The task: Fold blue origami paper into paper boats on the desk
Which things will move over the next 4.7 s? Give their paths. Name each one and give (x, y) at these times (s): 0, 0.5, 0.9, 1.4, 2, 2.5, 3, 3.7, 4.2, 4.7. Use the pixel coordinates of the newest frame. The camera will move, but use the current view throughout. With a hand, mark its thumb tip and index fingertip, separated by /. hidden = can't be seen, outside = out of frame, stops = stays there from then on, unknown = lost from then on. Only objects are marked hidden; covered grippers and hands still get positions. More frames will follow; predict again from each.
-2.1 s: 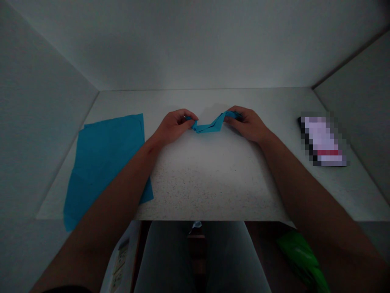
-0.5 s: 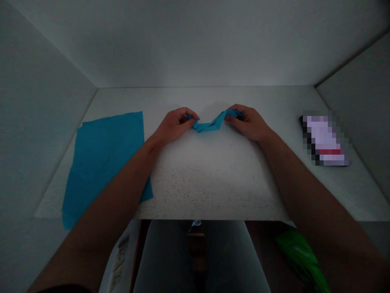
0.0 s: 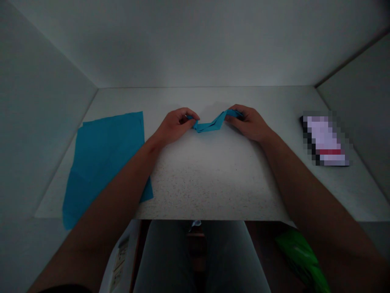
folded blue origami paper: (214, 125) (214, 125) (214, 125) (214, 123) (214, 114) (211, 105) (210, 102) (210, 105) (210, 108) (212, 111)
left hand: (194, 121)/(196, 121) (195, 121)/(196, 120) (195, 121)/(196, 120) (198, 119)/(197, 117) (198, 124)/(194, 120) (192, 110)/(187, 117) (188, 105)/(185, 110) (184, 100)/(180, 106) (188, 106)/(183, 107) (187, 114)/(185, 98)
right hand: (224, 118)/(226, 119) (223, 118)/(226, 119) (224, 118)/(225, 119) (224, 118)/(226, 119) (227, 110)/(230, 116) (234, 105)/(233, 119) (238, 100)/(235, 113) (230, 110)/(231, 107) (229, 113)/(230, 105) (227, 115)/(230, 114)

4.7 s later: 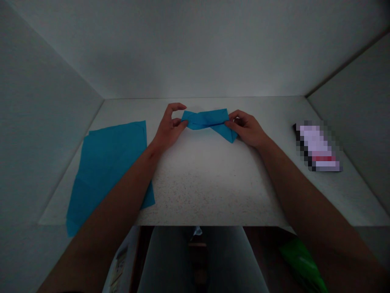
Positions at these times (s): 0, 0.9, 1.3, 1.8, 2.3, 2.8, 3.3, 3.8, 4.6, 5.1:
folded blue origami paper: (210, 120) (213, 124) (213, 125) (212, 125) (210, 126) (211, 132) (212, 132) (211, 127) (203, 130) (205, 125)
left hand: (187, 123)/(185, 108) (200, 139)/(197, 133) (202, 139)/(196, 137) (201, 146)/(199, 140) (199, 146)/(193, 139) (194, 128)/(191, 128) (196, 140)/(196, 134) (190, 123)/(190, 124) (188, 120)/(184, 118) (188, 116)/(185, 114)
right hand: (224, 124)/(228, 123) (225, 123)/(227, 121) (225, 124)/(226, 121) (225, 124)/(226, 122) (224, 127)/(224, 125) (226, 129)/(227, 128) (221, 132)/(220, 127) (227, 129)/(224, 117) (224, 129)/(225, 126) (228, 126)/(229, 117)

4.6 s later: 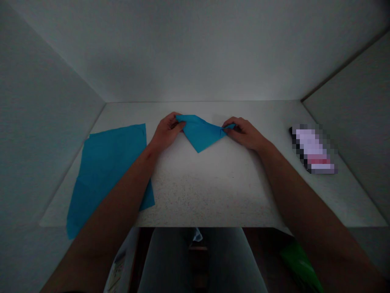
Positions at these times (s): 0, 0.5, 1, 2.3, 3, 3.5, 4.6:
folded blue origami paper: (202, 133) (204, 128) (210, 129) (206, 117) stops
left hand: (187, 123)/(184, 121) (187, 119)/(184, 118) (182, 123)/(190, 121) (190, 128)/(191, 121) stops
right hand: (222, 132)/(223, 129) (226, 129)/(227, 120) (232, 124)/(228, 118) (227, 124)/(225, 117) (225, 125)/(224, 122) stops

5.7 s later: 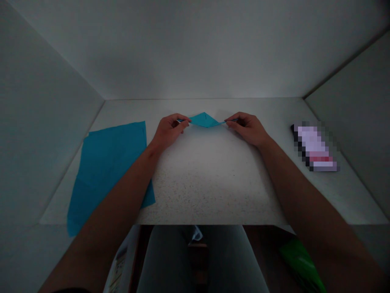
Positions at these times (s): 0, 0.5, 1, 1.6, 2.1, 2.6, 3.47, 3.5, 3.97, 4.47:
folded blue origami paper: (205, 120) (205, 120) (206, 120) (205, 122) (205, 122) (207, 122) (208, 124) (208, 124) (207, 122) (210, 126)
left hand: (187, 123)/(189, 122) (191, 126)/(191, 122) (191, 126)/(192, 122) (191, 124)/(191, 125) (191, 119)/(191, 124) (192, 130)/(195, 122) (190, 132)/(198, 123) (190, 132)/(200, 123) (195, 139)/(205, 117) (205, 140)/(214, 129)
right hand: (226, 124)/(226, 123) (225, 125)/(226, 124) (224, 125)/(226, 124) (224, 125)/(225, 124) (224, 125)/(225, 124) (225, 122)/(227, 123) (219, 130)/(220, 118) (218, 131)/(220, 114) (210, 137)/(209, 119) (207, 140)/(212, 107)

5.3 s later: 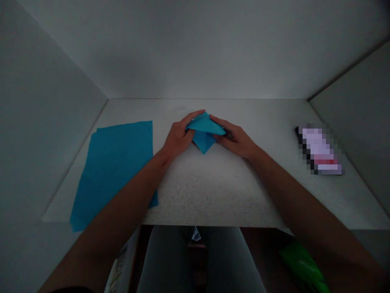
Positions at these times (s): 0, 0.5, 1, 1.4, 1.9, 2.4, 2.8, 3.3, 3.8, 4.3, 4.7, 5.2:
folded blue origami paper: (205, 129) (209, 123) (209, 135) (216, 139) (215, 129) (210, 121) (212, 129) (211, 127) (217, 135) (215, 139) (215, 136) (214, 134)
left hand: (196, 127)/(203, 112) (205, 129)/(204, 115) (203, 125)/(203, 118) (206, 133)/(204, 131) (208, 137)/(200, 120) (205, 130)/(200, 122) (202, 124)/(198, 121) (204, 131)/(201, 129) (215, 152)/(216, 137) (213, 146)/(213, 130) (214, 148)/(214, 123) (215, 147)/(214, 121)
right hand: (216, 137)/(209, 119) (226, 123)/(217, 111) (214, 148)/(212, 116) (217, 136)/(214, 117) (228, 121)/(222, 118) (220, 132)/(220, 125) (224, 122)/(222, 117) (221, 129)/(223, 129) (218, 133)/(216, 122) (212, 142)/(212, 125) (210, 143)/(211, 123) (212, 141)/(210, 122)

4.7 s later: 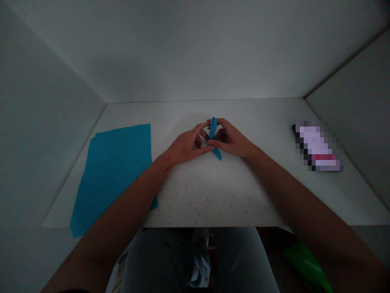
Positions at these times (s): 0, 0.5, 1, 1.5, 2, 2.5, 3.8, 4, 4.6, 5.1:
left hand: (212, 149)/(211, 124) (212, 148)/(211, 122) (213, 149)/(210, 124) (211, 149)/(210, 125) (212, 150)/(210, 123) (211, 148)/(216, 124) (208, 145)/(212, 136) stops
right hand: (208, 144)/(208, 124) (209, 142)/(207, 124) (209, 143)/(208, 126) (209, 142)/(207, 127) (210, 146)/(206, 124) (213, 145)/(210, 116) (212, 144)/(216, 107) (212, 144)/(216, 107) (214, 139)/(212, 113) (213, 137)/(207, 129)

